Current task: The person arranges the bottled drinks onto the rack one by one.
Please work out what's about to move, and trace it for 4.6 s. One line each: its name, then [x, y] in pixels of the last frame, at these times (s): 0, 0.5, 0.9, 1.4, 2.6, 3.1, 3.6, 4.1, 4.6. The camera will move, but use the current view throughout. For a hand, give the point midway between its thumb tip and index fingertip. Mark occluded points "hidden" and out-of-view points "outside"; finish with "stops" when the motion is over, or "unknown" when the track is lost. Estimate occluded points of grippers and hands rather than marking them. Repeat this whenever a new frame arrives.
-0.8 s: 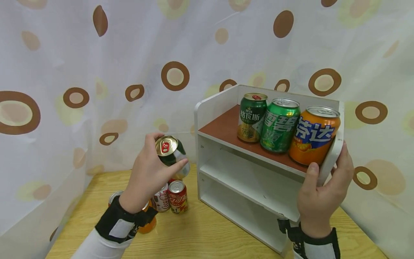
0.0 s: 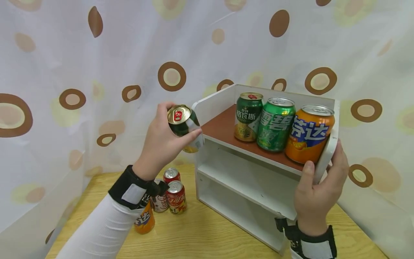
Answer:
dark green and gold kvass can: [186, 127] [196, 119] [202, 117] [202, 117] [211, 114] [213, 113] [216, 112] stops
left hand: [194, 120] [205, 111] [210, 110] [210, 109] [218, 105] [220, 105] [223, 103] [225, 102] [222, 106]

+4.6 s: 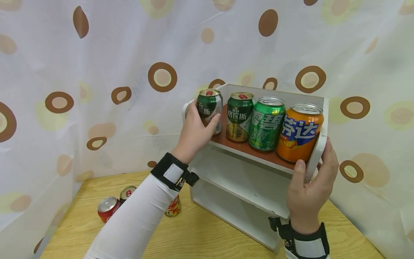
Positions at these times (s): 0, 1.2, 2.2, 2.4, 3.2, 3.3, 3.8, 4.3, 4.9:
left hand: [213, 107] [217, 113] [201, 124] [187, 130] [145, 175] [145, 181] [143, 197] [142, 203] [141, 209]

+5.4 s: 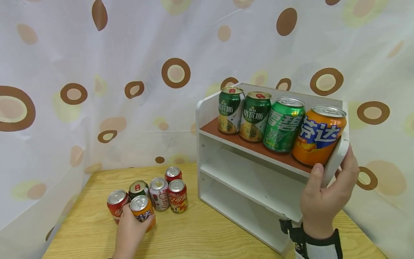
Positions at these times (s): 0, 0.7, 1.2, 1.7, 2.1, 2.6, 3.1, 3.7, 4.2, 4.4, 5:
orange Fanta can: [143, 212] [145, 212] [152, 205] [174, 186] [191, 175] [204, 174] [209, 170] [214, 164] [219, 161] [220, 160] [221, 158]
left hand: [150, 207] [153, 204] [162, 195] [184, 179] [200, 170] [213, 169] [218, 164] [222, 159] [226, 155] stops

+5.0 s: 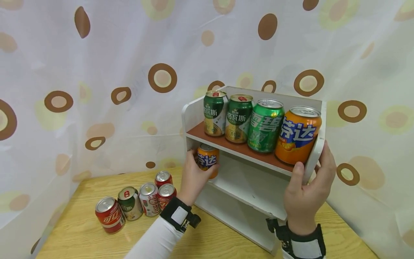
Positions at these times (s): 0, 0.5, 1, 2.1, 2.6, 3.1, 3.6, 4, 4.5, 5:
orange Fanta can: [208, 160] [208, 161] [209, 161] [219, 165] [231, 170] [242, 175] [255, 180] [259, 182] [266, 185] [272, 187]
left hand: [213, 155] [213, 156] [211, 161] [221, 166] [232, 171] [243, 176] [254, 181] [257, 183] [259, 186] [265, 188]

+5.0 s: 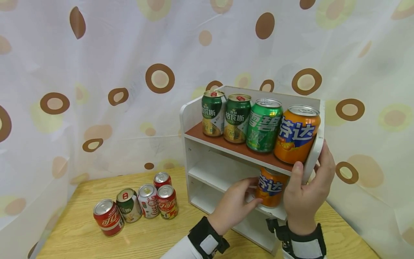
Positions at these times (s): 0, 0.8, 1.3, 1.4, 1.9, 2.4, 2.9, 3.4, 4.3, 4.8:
left hand: [264, 187] [271, 190] [263, 191] [259, 191] [221, 182] [182, 180] [144, 187] [117, 201] [117, 207] [117, 209]

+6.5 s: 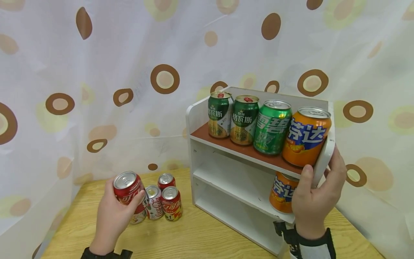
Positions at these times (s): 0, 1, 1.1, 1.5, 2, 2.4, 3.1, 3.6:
red Coca-Cola can: [131, 191] [175, 180] [180, 179] [198, 178] [207, 174] [212, 170] [216, 168] [221, 166]
left hand: [142, 182] [185, 171] [189, 170] [205, 169] [214, 166] [219, 163] [223, 160] [226, 157]

